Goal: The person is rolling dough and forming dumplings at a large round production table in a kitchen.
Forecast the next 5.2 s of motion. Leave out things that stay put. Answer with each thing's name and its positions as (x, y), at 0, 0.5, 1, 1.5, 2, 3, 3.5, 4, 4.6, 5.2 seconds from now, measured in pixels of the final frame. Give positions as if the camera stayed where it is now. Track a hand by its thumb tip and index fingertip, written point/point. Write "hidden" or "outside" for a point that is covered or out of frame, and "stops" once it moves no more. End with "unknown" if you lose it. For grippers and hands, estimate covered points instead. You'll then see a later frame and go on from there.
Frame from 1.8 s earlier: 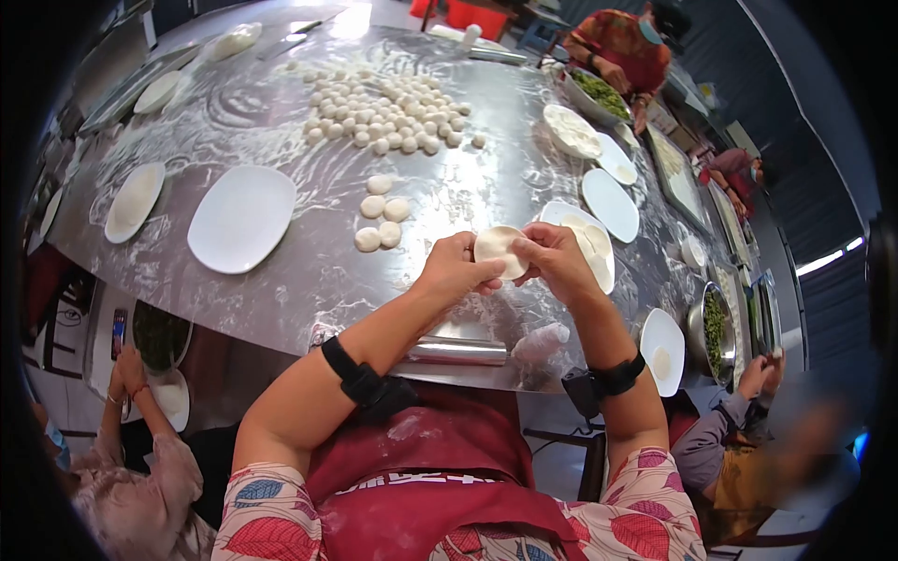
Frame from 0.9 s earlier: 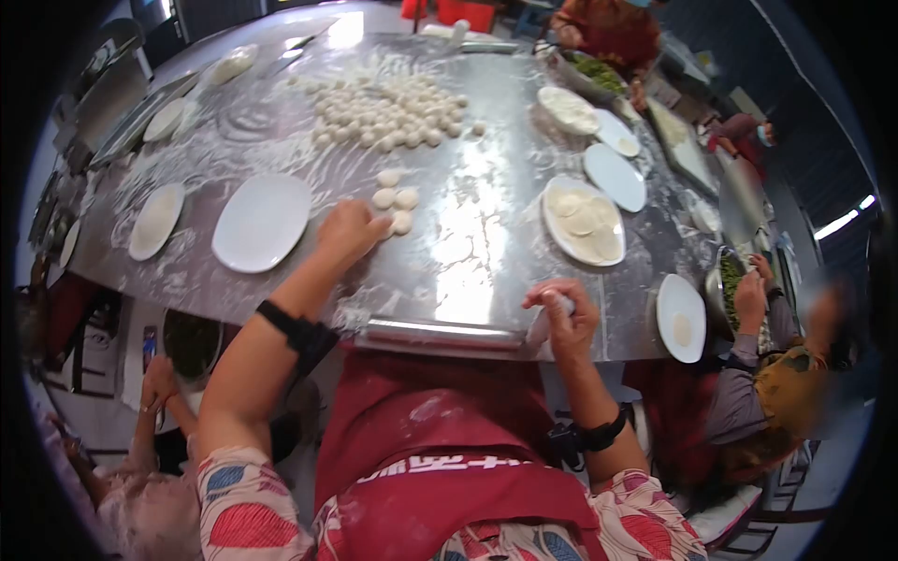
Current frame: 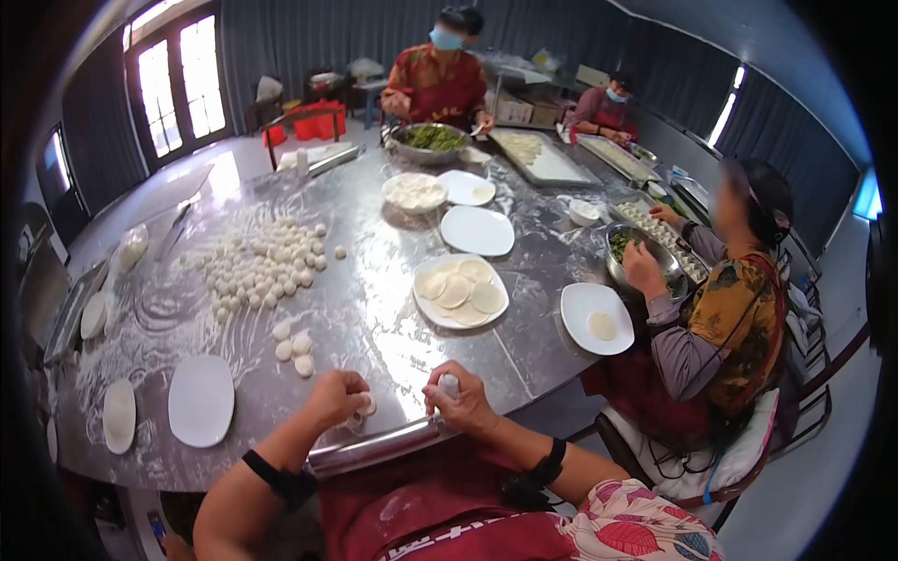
steel rolling pin with white handle: (382, 446) (383, 444) (391, 432) (397, 421) (386, 404) (368, 404) (371, 408) (366, 408) (371, 415) (375, 425)
small round dough piece: (365, 405) (377, 414) (375, 404) (385, 401) (380, 380) (372, 380) (374, 380) (376, 380) (380, 385) (378, 402)
right hand: (424, 388)/(430, 382) (418, 372)/(430, 366) (425, 367)/(428, 363) (421, 350)/(429, 347) (405, 340)/(415, 333) (386, 329)/(397, 318) (394, 335)/(406, 326) (386, 332)/(399, 321) (395, 341)/(408, 330) (409, 357)/(422, 347)

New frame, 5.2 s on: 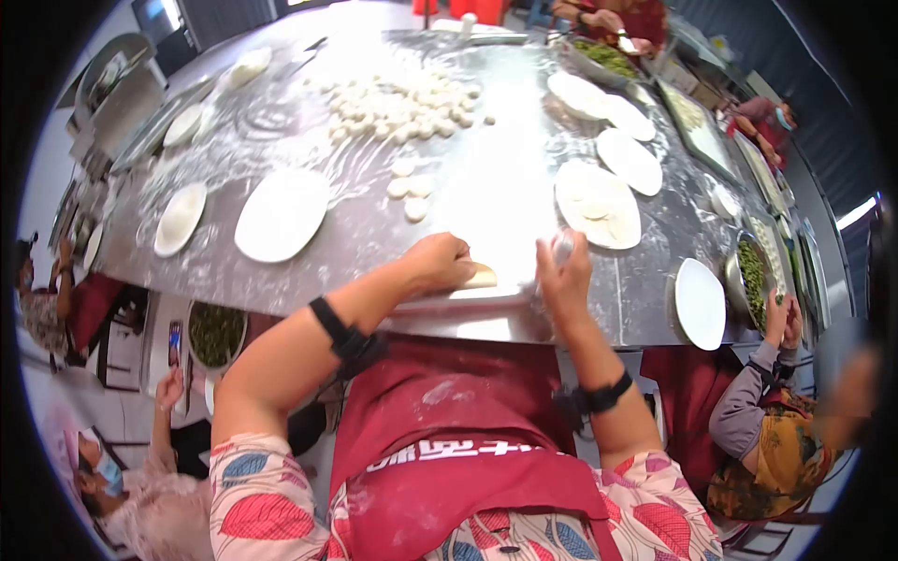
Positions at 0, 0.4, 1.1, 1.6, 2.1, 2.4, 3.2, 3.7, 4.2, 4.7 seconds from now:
steel rolling pin with white handle: (466, 299) (482, 320) (449, 320) (454, 318) (471, 316) (463, 288) (457, 287) (457, 300) (454, 323) (456, 325)
small round dough piece: (478, 276) (583, 207) (610, 202) stops
small round dough piece: (398, 188) (398, 188) (398, 188) (409, 182) (487, 254) (482, 266) (473, 271) (467, 274) (438, 267) (509, 204)
left hand: (470, 267)/(461, 265) (581, 192)/(578, 191) (375, 179)/(370, 180) (425, 185)/(412, 171) (481, 247)/(483, 239) (477, 266)/(475, 260) (461, 264)/(459, 262) (461, 268)/(465, 261) (429, 257)/(427, 250) (500, 199)/(496, 199)
right hand: (539, 243)/(556, 240) (544, 290)/(563, 286) (546, 280)/(560, 278) (548, 285)/(563, 285) (547, 276)/(561, 275) (536, 234)/(552, 228) (533, 225)/(550, 219) (538, 243)/(554, 237) (548, 293)/(564, 291) (548, 299)/(564, 295)

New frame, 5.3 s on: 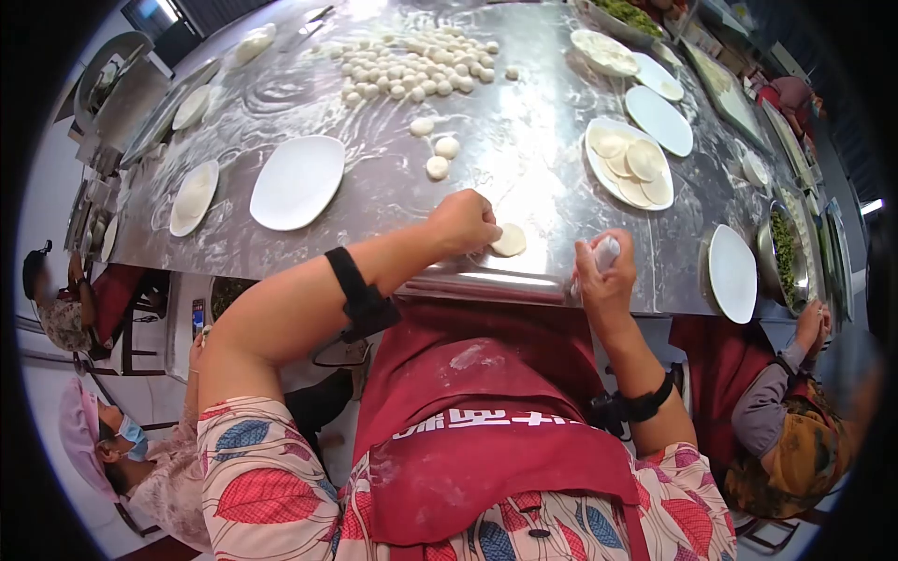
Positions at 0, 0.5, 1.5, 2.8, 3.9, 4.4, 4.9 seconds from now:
small round dough piece: (508, 240) (511, 242) (513, 238) (499, 245) (622, 170) stops
small round dough piece: (436, 167) (436, 167) (436, 167) (436, 167) hidden (437, 168) (439, 220)
left hand: (492, 232)/(485, 233) (494, 235)/(495, 231) (501, 235)/(499, 231) (501, 226)/(497, 221) (569, 130)/(558, 128) (431, 166)/(417, 161) (449, 219)/(438, 201)
right hand: (578, 244)/(595, 239) (576, 229)/(593, 220) (573, 211)/(592, 205) (577, 232)/(602, 225) (577, 249)/(599, 244) (577, 239)/(594, 239) (579, 239)/(596, 239)

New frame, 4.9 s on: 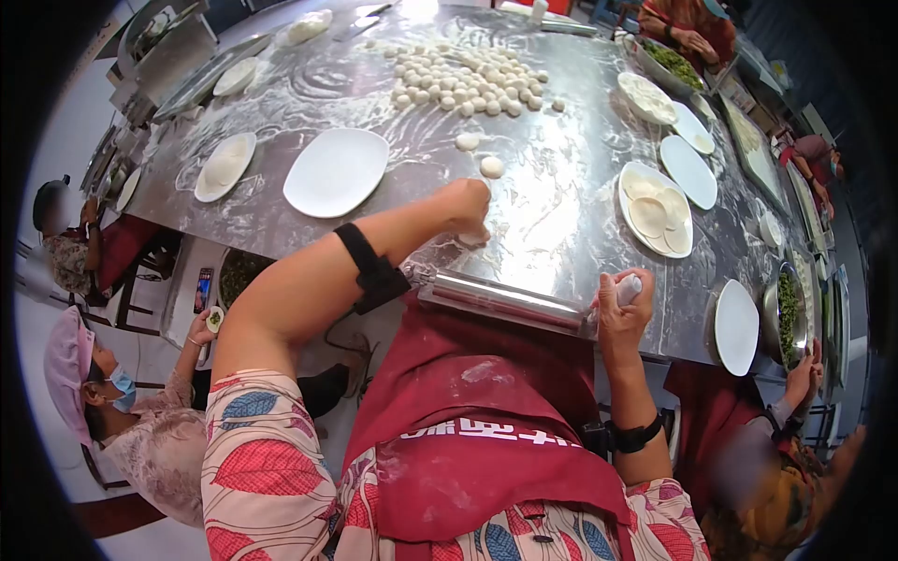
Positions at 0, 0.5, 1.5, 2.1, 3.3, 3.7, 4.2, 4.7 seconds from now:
steel rolling pin with white handle: (505, 302) (509, 291) (510, 310) (519, 264) (510, 303) (514, 281) (516, 296) (517, 301)
small round dough piece: (473, 236) (510, 256) (553, 258) (540, 246) (529, 263) (535, 259) (537, 266) (539, 267)
left hand: (483, 236)/(474, 217) (512, 241)/(510, 237) (555, 254)/(557, 247) (539, 245)/(534, 240) (522, 255)/(521, 252) (525, 251)/(523, 247) (532, 254)/(530, 247) (530, 256)/(529, 251)
right hand: (605, 275)/(620, 278) (601, 246)/(618, 246) (602, 291)/(619, 292) (592, 207)/(611, 203) (602, 261)/(620, 259) (599, 239)/(617, 238) (601, 256)/(619, 252) (601, 256)/(620, 251)

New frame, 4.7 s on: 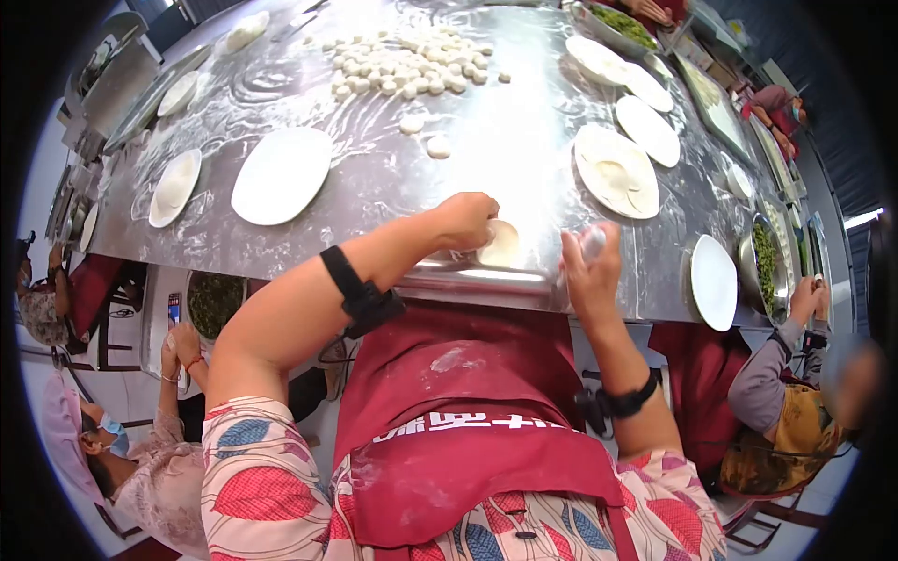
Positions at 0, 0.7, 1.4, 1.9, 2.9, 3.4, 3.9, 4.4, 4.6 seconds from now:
steel rolling pin with white handle: (480, 282) (480, 247) (482, 261) (484, 283) (470, 283) (469, 286) (476, 269) (487, 259) (478, 282)
small round dough piece: (498, 244) (506, 224) (509, 236) (607, 174) (623, 173) stops
small round dough piece: (438, 147) (438, 147) (438, 147) (438, 147) (476, 214) (452, 238) (488, 244) stops
small round dough piece: (411, 125) (411, 125) (411, 125) (411, 125) (478, 193) (477, 220) stops
left hand: (487, 234)/(486, 229) (499, 226)/(491, 222) (495, 234)/(489, 229) (595, 157)/(593, 157) (475, 210)/(480, 188) (455, 232)/(455, 219) (483, 235)/(484, 229) (493, 237)/(489, 233) (485, 238)/(481, 231)
right hand: (563, 225)/(582, 218) (549, 182)/(571, 175) (557, 206)/(579, 201) (566, 250)/(587, 246) (569, 242)/(585, 243) (567, 246)/(585, 246) (564, 217)/(580, 215) (560, 199)/(578, 191) (565, 231)/(585, 225)

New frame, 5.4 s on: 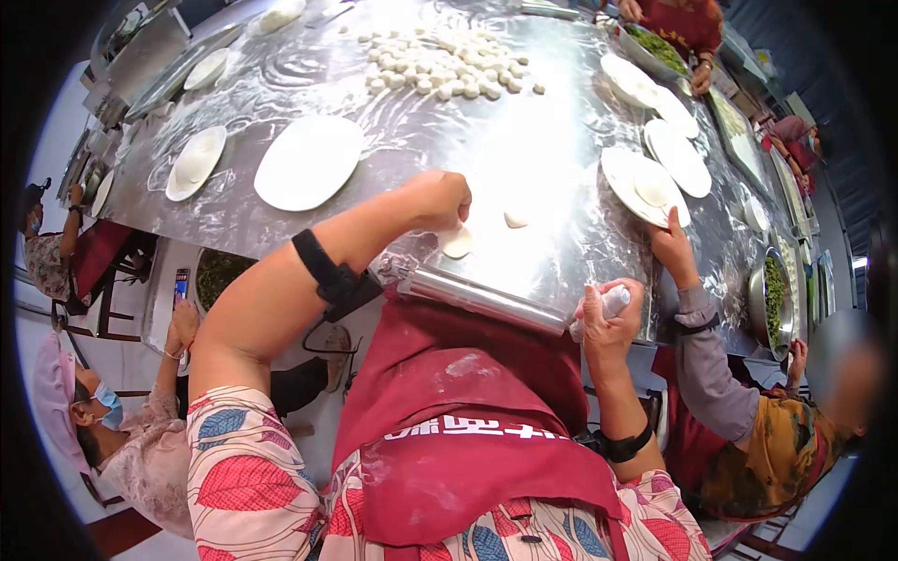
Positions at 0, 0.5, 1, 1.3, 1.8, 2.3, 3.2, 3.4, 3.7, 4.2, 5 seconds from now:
steel rolling pin with white handle: (487, 302) (503, 252) (502, 254) (496, 273) (501, 300) (503, 282) (495, 296) (504, 254) (495, 294) (498, 294) (500, 257)
small round dough piece: (456, 243) (479, 247) (502, 251) (517, 253) (536, 255) (517, 252) (518, 257) (527, 235) (519, 257) (517, 259) (513, 252)
left hand: (458, 225)/(459, 218) (515, 238)/(512, 234) (516, 242)/(514, 235) (514, 244)/(504, 241) (533, 239)/(533, 231) (510, 250)/(498, 246) (521, 246)/(507, 242) (525, 240)/(511, 237) (507, 245)/(510, 239) (511, 243)/(513, 242) (513, 237)/(504, 234)
right hand: (587, 288)/(607, 287) (580, 202)/(601, 197) (579, 202)/(599, 198) (586, 225)/(604, 222) (590, 280)/(608, 280) (590, 241)/(609, 236) (591, 261)/(610, 258) (580, 202)/(600, 200) (589, 258)/(609, 254) (589, 259)/(608, 254) (583, 204)/(602, 201)

